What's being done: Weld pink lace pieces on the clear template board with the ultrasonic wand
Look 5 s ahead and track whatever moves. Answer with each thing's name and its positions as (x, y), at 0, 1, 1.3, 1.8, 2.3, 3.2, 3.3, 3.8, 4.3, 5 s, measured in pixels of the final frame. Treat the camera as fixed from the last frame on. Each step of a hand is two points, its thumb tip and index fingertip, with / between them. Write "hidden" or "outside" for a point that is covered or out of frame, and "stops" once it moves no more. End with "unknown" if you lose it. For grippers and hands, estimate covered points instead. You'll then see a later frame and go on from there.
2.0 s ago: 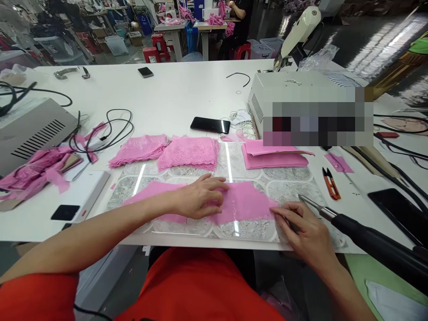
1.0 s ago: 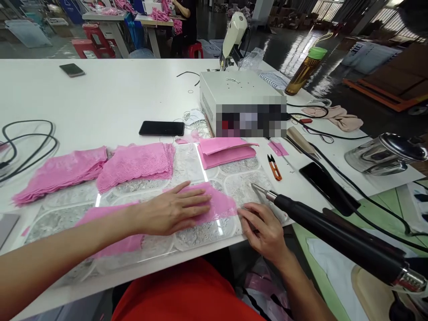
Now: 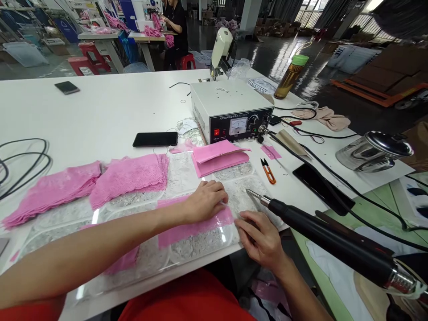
black ultrasonic welding wand: (332, 239) (332, 239) (332, 239) (332, 239) (332, 239) (332, 239) (332, 239) (332, 239) (332, 236) (344, 241)
left hand: (223, 205)/(225, 205) (229, 210)/(229, 210) (218, 227)/(230, 224) (210, 228)/(225, 226) (212, 228)/(226, 224) (216, 232)/(231, 226) (215, 233)/(231, 227) (214, 231)/(231, 222) (214, 231)/(231, 226) (214, 231)/(231, 228)
right hand: (243, 227)/(234, 221) (245, 228)/(234, 222) (244, 228)/(235, 222) (244, 229)/(235, 224) (243, 229)/(236, 224) (257, 231)/(250, 228) (265, 233)/(258, 229) (277, 222)/(303, 203) (295, 214)/(305, 198) (309, 227)/(300, 217)

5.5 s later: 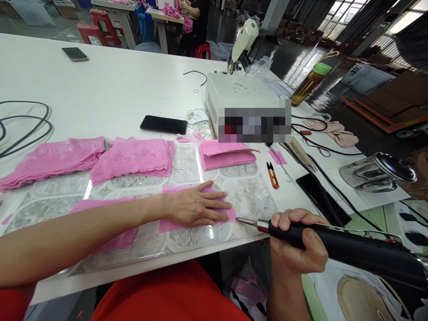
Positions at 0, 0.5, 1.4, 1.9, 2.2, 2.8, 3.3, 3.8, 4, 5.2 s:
black ultrasonic welding wand: (346, 247) (356, 253) (270, 246) (267, 247) (270, 244) (217, 250) (196, 250) (195, 248) (195, 247) (123, 275)
left hand: (214, 225)/(229, 222) (212, 233)/(229, 219) (161, 225)/(179, 216) (167, 221)/(181, 214) (170, 218)/(184, 209) (157, 226)/(174, 218) (159, 234)/(173, 222) (158, 234)/(174, 220) (159, 234)/(174, 219) (97, 268)/(119, 246)
right hand: (304, 228)/(304, 225) (323, 239)/(317, 220) (273, 243)/(271, 221) (274, 247)/(272, 226) (278, 237)/(274, 220) (216, 242)/(204, 220) (200, 238)/(186, 219) (196, 237)/(183, 218) (194, 236)/(183, 222) (148, 263)/(135, 241)

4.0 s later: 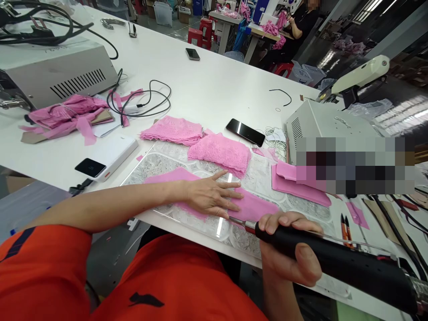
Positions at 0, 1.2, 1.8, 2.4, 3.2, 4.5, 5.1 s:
black ultrasonic welding wand: (334, 259) (282, 245) (285, 249) (290, 253) (290, 254) (293, 251) (298, 256)
left hand: (228, 219)/(240, 214) (181, 217)/(195, 209) (193, 209)/(205, 205) (207, 187)/(205, 191) (206, 190)/(209, 192) (190, 227)/(206, 218) (190, 229)/(208, 217)
right hand: (298, 244)/(297, 228) (263, 243)/(259, 220) (263, 242)/(258, 220) (262, 241)/(258, 221) (264, 244)/(262, 223) (275, 250)/(269, 223) (276, 252)/(272, 227)

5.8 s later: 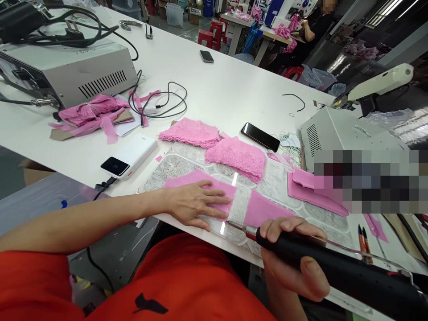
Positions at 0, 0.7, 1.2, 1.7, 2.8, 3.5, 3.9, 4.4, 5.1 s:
black ultrasonic welding wand: (338, 267) (334, 265) (336, 265) (331, 260) (249, 210) (218, 187) (203, 184) (190, 186) (190, 183)
left hand: (211, 231)/(227, 219) (211, 232)/(227, 219) (210, 233)/(227, 220) (202, 209)/(218, 199) (155, 183)/(176, 185) (156, 186)/(181, 184) (158, 187)/(182, 183) stops
right hand: (307, 258)/(303, 233) (299, 250)/(296, 236) (303, 251)/(300, 234) (302, 251)/(297, 232) (228, 199)/(236, 180) (192, 182)/(195, 166) (180, 182)/(183, 165) (171, 184)/(173, 169) (171, 182)/(175, 168)

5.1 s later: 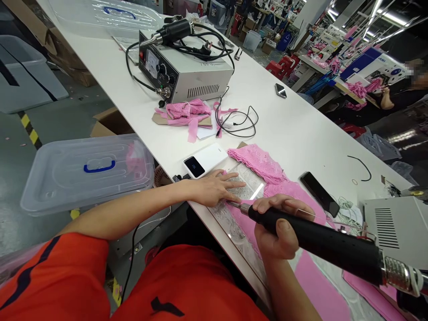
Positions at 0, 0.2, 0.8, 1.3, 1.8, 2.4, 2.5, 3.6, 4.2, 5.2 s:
black ultrasonic welding wand: (320, 238) (320, 237) (317, 236) (366, 240) (366, 237) (369, 235) (369, 235) outside outside outside
left hand: (218, 196)/(241, 204) (219, 197)/(241, 204) (217, 196)/(241, 204) (225, 201)/(237, 204) (246, 217)/(251, 213) (250, 218)/(255, 212) (249, 218)/(255, 212) (255, 217)/(261, 212) (279, 252)/(284, 245) (282, 255)/(289, 244)
right hand: (279, 218)/(290, 207) (280, 218)/(289, 207) (274, 214)/(284, 209) (321, 215)/(331, 210) (324, 213)/(333, 208) (324, 210)/(335, 206) (324, 210)/(334, 205) (393, 256)/(403, 253) (394, 280)/(404, 277) (393, 278)/(402, 276)

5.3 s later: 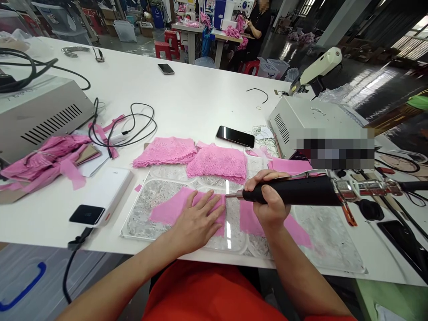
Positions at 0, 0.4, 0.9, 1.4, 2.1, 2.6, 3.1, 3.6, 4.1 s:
black ultrasonic welding wand: (298, 191) (304, 193) (272, 202) (186, 204) (179, 200) (188, 193) (198, 189) (195, 188) (216, 177)
left hand: (222, 223)/(226, 206) (223, 228)/(226, 211) (156, 240)/(160, 228) (153, 239)/(158, 226) (152, 239)/(157, 225) (152, 240)/(156, 224) (162, 242)/(163, 219) stops
right hand: (263, 187)/(267, 181) (269, 189)/(272, 182) (243, 197)/(246, 187) (162, 203)/(165, 193) (156, 201)/(159, 194) (165, 193)/(168, 186) (177, 190)/(178, 183) (174, 191)/(176, 185) (195, 178)/(197, 171)

